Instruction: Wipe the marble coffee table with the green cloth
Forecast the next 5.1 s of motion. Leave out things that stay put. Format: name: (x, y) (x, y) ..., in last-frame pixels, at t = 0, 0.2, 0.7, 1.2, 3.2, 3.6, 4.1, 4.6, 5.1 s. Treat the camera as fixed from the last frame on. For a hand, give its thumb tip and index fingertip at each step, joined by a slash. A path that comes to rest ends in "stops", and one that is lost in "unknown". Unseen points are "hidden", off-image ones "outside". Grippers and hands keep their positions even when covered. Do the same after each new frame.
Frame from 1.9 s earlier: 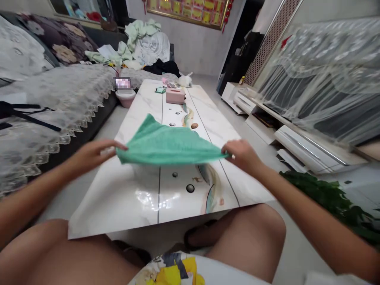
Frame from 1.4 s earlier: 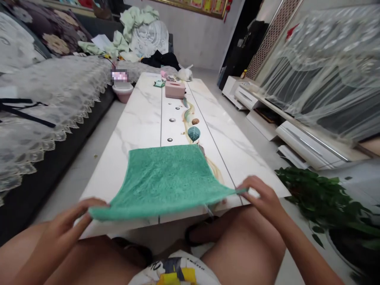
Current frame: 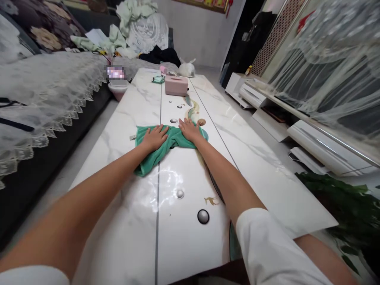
green cloth: (168, 140) (168, 143) (164, 195) (165, 154) (172, 199) (166, 216) (169, 158) (171, 134) (173, 141)
left hand: (166, 136)/(167, 128) (167, 139)/(168, 131) (170, 202)/(177, 184) (165, 146)/(165, 146) (112, 253)/(112, 246) (169, 186)/(172, 168) (172, 139)/(170, 128) (171, 114)/(167, 109) (173, 134)/(171, 123)
right hand: (180, 126)/(179, 120) (180, 130)/(180, 123) (198, 206)/(194, 176) (172, 125)/(175, 118) (226, 222)/(222, 217) (178, 185)/(177, 163) (176, 139)/(177, 127) (175, 116)/(177, 109) (177, 133)/(179, 123)

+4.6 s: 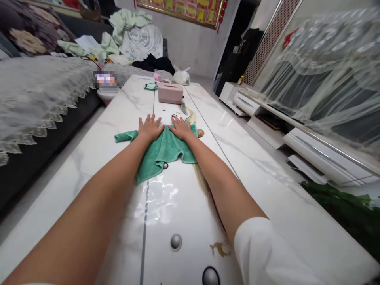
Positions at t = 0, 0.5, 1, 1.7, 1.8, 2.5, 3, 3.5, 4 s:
green cloth: (164, 147) (166, 157) (169, 204) (169, 147) (171, 150) (162, 214) outside outside (153, 110)
left hand: (163, 125)/(160, 118) (166, 149)/(164, 136) (172, 224)/(175, 190) (170, 141)/(170, 131) (171, 148)/(170, 137) outside/(151, 261) outside/(127, 277) outside outside/(71, 1)
right hand: (168, 126)/(171, 118) (171, 147)/(174, 135) (181, 204)/(178, 177) (174, 140)/(173, 129) (174, 144)/(173, 133) (201, 257)/(192, 218) outside (201, 216)/(199, 212) outside/(299, 15)

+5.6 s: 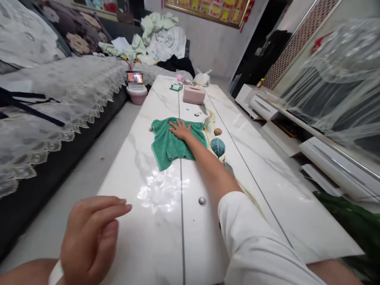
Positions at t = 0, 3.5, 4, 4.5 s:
green cloth: (176, 140) (183, 156) (185, 218) (175, 168)
left hand: (113, 212)/(127, 208) outside unknown
right hand: (170, 128)/(171, 121) (181, 151)/(175, 140) (205, 276)/(190, 227) (164, 147)/(163, 135)

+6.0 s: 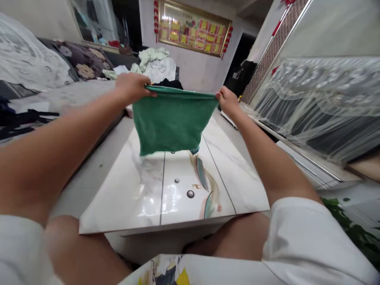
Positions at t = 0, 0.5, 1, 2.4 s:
green cloth: (171, 119) (169, 162) (168, 175) (193, 167)
left hand: (156, 84)/(142, 87) (124, 174)/(126, 173) unknown
right hand: (218, 87)/(217, 99) (210, 177)/(213, 182) (218, 171)/(222, 179) (214, 179)/(210, 175)

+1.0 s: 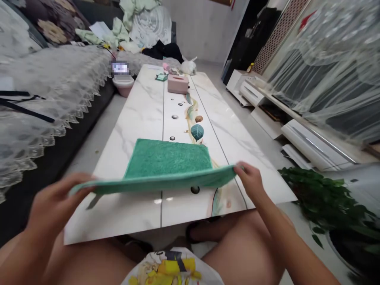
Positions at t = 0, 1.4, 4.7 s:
green cloth: (166, 169) (197, 158) (176, 151)
right hand: (230, 164)/(234, 174) (222, 172)/(218, 166) (160, 147)/(164, 145)

